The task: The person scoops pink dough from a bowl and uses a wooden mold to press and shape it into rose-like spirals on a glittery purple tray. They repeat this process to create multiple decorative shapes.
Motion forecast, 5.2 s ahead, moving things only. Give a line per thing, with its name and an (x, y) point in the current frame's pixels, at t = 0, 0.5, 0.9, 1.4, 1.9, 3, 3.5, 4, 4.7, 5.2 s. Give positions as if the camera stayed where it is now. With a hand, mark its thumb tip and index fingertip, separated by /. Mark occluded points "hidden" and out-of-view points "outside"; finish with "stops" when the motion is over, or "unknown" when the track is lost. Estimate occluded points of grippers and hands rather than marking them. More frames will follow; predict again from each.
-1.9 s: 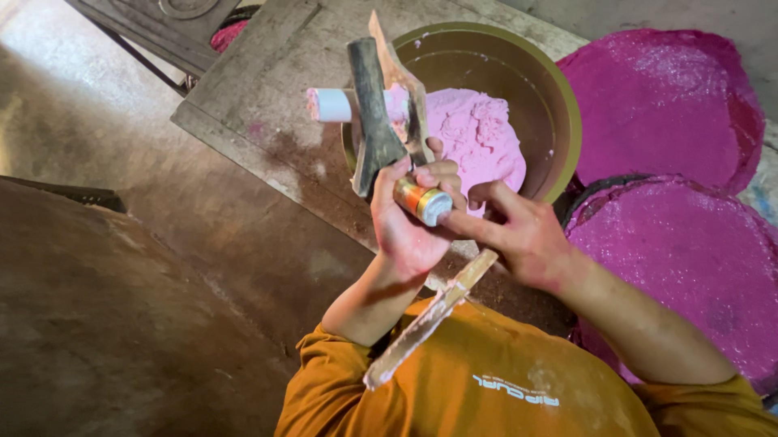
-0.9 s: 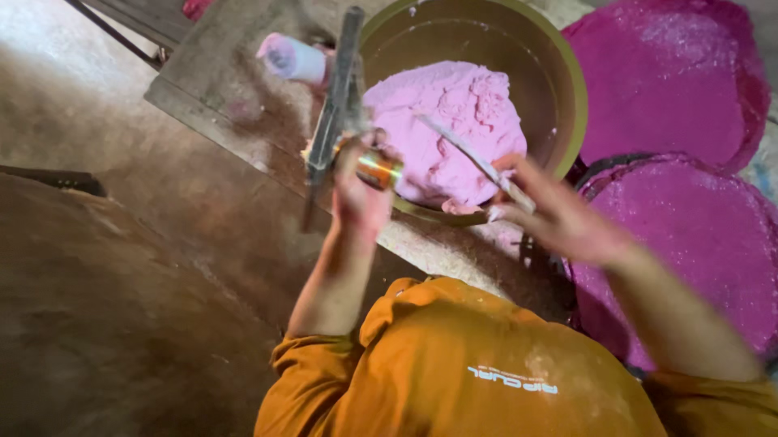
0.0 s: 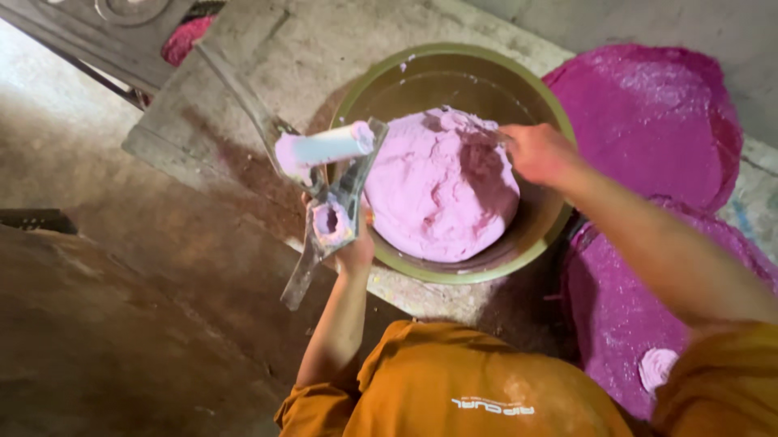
dark press mold with brass nozzle: (332, 221) (353, 222) (327, 179) (436, 213) (404, 197) (447, 218) (447, 165) (657, 355) (711, 432) (658, 410)
wooden plunger with white piston: (282, 146) (313, 153) (295, 104) (484, 142) (427, 120) (502, 168) (483, 86) outside outside (743, 413)
thin wooden spatula: (486, 131) (433, 149) (421, 172) (501, 189) (487, 187) (567, 239) (534, 223) (502, 208) stops
left hand: (356, 200)/(333, 191) (377, 208)/(341, 192) (345, 165)/(322, 154) (453, 215)/(440, 157) (428, 176)/(418, 151) (468, 228)/(466, 172) (450, 210)/(467, 164) (658, 390)/(685, 370) outside (706, 301)/outside
right hand: (506, 141)/(499, 134) (454, 173)/(440, 155) (456, 184)/(438, 172) (545, 203)/(528, 188) (576, 239)/(542, 199) (504, 247)/(501, 227) (578, 185)/(592, 115) outside outside outside

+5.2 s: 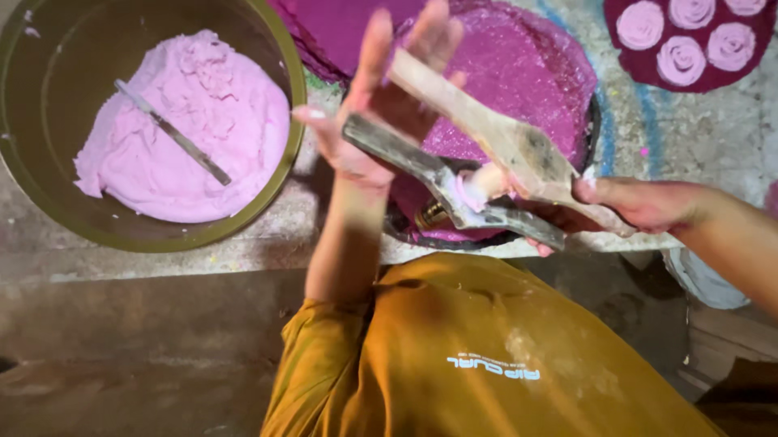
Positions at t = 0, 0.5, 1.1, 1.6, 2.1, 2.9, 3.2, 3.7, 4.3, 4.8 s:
dark press mold with brass nozzle: (464, 200) (450, 175) (421, 174) (472, 151) (512, 85) (460, 166) (439, 164) (430, 171) (421, 158) (448, 133)
wooden plunger with white piston: (528, 158) (483, 144) (453, 143) (529, 120) (585, 66) (499, 127) (469, 131) (468, 136) (459, 121) (488, 92)
pink dough spiral: hidden hidden hidden hidden (413, 187) hidden hidden hidden hidden (426, 168)
left hand: (305, 120)/(387, 21) (350, 99)/(360, 81) (298, 84)/(316, 81) (395, 112)/(425, 108) (415, 182)/(424, 173) (346, 84)/(371, 57) (335, 87)/(354, 75) (307, 84)/(329, 83) (287, 58)/(314, 49) (316, 30)/(352, 15)
right hand: (585, 184)/(527, 213) (533, 161)/(518, 194) (506, 167)/(490, 198) (578, 152)/(533, 187) (609, 105)/(551, 113) (545, 139)/(521, 182) (513, 144)/(511, 188) (515, 150)/(509, 193) (515, 138)/(504, 181) (536, 107)/(560, 154)

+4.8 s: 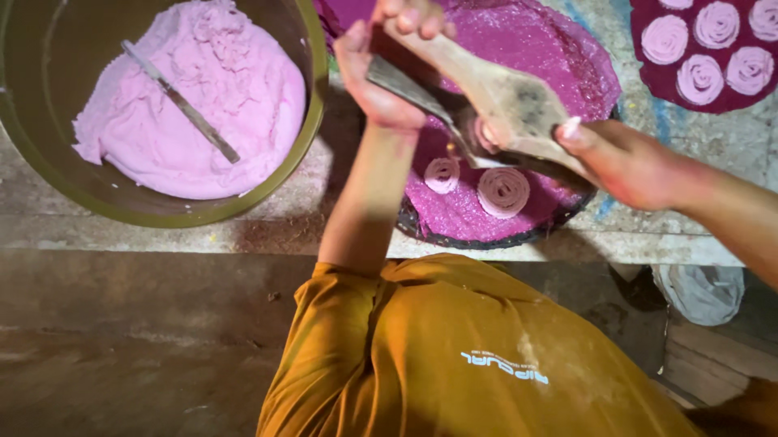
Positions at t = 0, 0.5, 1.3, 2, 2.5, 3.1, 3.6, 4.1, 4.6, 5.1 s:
dark press mold with brass nozzle: (474, 143) (460, 189) (523, 169) (506, 144) (460, 134) (404, 133) (406, 179) (474, 201) (510, 196) (532, 144)
wooden plunger with white piston: (520, 107) (504, 155) (586, 150) (555, 118) (499, 101) (438, 93) (440, 140) (518, 171) (556, 170) (584, 121)
left hand: (355, 24)/(394, 13) (336, 78)/(369, 69) (446, 119)/(476, 119) (408, 11)/(445, 27) outside/(384, 20) (236, 4)/(291, 16) (238, 62)/(286, 69) (366, 74)/(407, 83) (434, 64)/(469, 75) outside/(521, 4)
right hand: (564, 127)/(578, 175) (554, 171)/(544, 223) (633, 174)/(590, 206) (594, 141)/(563, 181) (536, 122)/(521, 158) (486, 109)/(483, 152) (489, 151)/(476, 191) (564, 188)/(530, 227) (593, 191)/(553, 231) (616, 154)/(573, 184)

